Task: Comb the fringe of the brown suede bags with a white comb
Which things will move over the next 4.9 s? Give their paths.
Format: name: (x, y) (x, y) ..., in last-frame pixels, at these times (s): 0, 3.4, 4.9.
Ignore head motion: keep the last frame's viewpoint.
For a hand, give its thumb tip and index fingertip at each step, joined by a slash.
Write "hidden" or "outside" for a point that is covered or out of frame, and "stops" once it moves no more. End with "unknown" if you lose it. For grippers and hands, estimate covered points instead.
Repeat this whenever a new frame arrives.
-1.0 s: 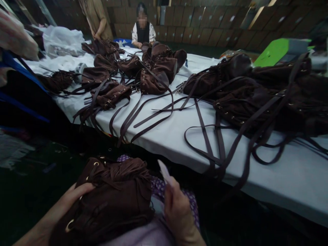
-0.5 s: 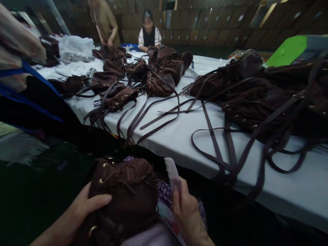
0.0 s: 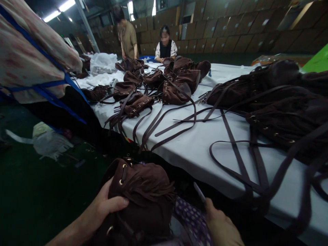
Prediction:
white comb: (200, 193) outside (320, 216)
brown suede fringed bag: (138, 204) (244, 155) (223, 148)
right hand: (205, 208)/(198, 199) outside/(318, 166) (318, 216)/(298, 207)

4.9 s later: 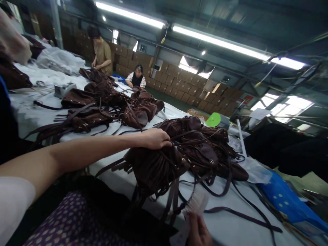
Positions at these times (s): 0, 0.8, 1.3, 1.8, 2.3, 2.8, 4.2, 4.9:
white comb: (193, 210) (128, 151) (107, 194) (145, 198) (131, 177) (115, 217) hidden (96, 235)
brown suede fringed bag: (154, 167) (123, 172) (140, 162) (140, 141) (137, 153) (145, 129) (132, 136) (128, 147)
left hand: (171, 146)/(166, 147) (159, 142)/(150, 144) (158, 125)/(152, 130) (152, 134)/(151, 131) (160, 132)/(154, 130) (159, 113)/(154, 111) (148, 121)/(143, 120) (143, 124)/(139, 124)
right hand: (191, 210)/(187, 208) (143, 158)/(135, 153) (117, 200)/(117, 201) (152, 196)/(151, 196) (134, 175)/(140, 175) (122, 219)/(126, 221) unknown

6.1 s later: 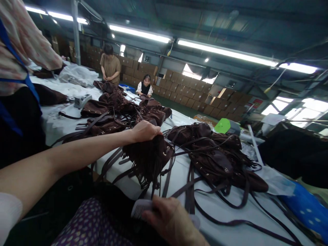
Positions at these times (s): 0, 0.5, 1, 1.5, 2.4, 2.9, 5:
white comb: (145, 210) (164, 210) (141, 192) (128, 188) (147, 223) hidden hidden
brown suede fringed bag: (150, 156) (135, 157) (118, 183) (109, 196) outside hidden outside
left hand: (162, 134)/(156, 133) (149, 129)/(141, 131) (137, 160)/(134, 156) (123, 177)/(120, 166) (97, 212)/(105, 213) unknown
right hand: (148, 205)/(158, 209) (163, 212)/(168, 221) (143, 186)/(141, 191) (128, 188)/(126, 189) (151, 227)/(150, 234) unknown

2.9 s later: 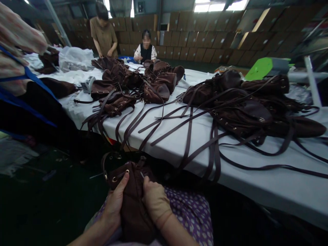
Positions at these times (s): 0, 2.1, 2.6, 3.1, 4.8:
white comb: hidden hidden (159, 167) (165, 172) (149, 170)
brown suede fringed bag: hidden (137, 201) (135, 205) (126, 212) hidden

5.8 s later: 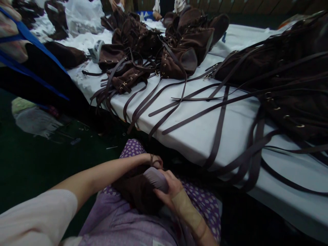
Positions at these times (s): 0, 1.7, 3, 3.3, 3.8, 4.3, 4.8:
white comb: (157, 180) hidden (190, 169) (182, 172) (162, 168) (164, 170) (163, 166)
brown suede fringed bag: (137, 189) (134, 183) (132, 181) (138, 179) (134, 183) stops
left hand: (167, 153)/(167, 155) (150, 191)/(158, 188) (160, 167)/(159, 156) (151, 160)/(153, 157) (153, 164)/(153, 163) (160, 167)/(156, 174) (165, 171)/(163, 174)

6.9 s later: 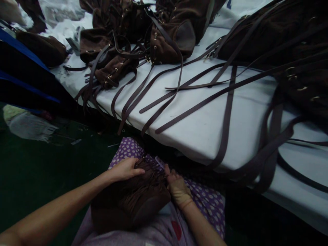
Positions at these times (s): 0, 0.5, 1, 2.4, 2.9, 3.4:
white comb: (161, 163) (159, 163) (179, 162) (148, 167) (172, 164) (202, 178)
brown suede fringed bag: (131, 197) (131, 193) (132, 189) (130, 201) (112, 195) (99, 204)
right hand: (171, 181)/(165, 166) (170, 174)/(164, 162) (179, 167)/(176, 170) (162, 178)/(155, 174) (175, 180)/(173, 163) (204, 189)/(197, 183)

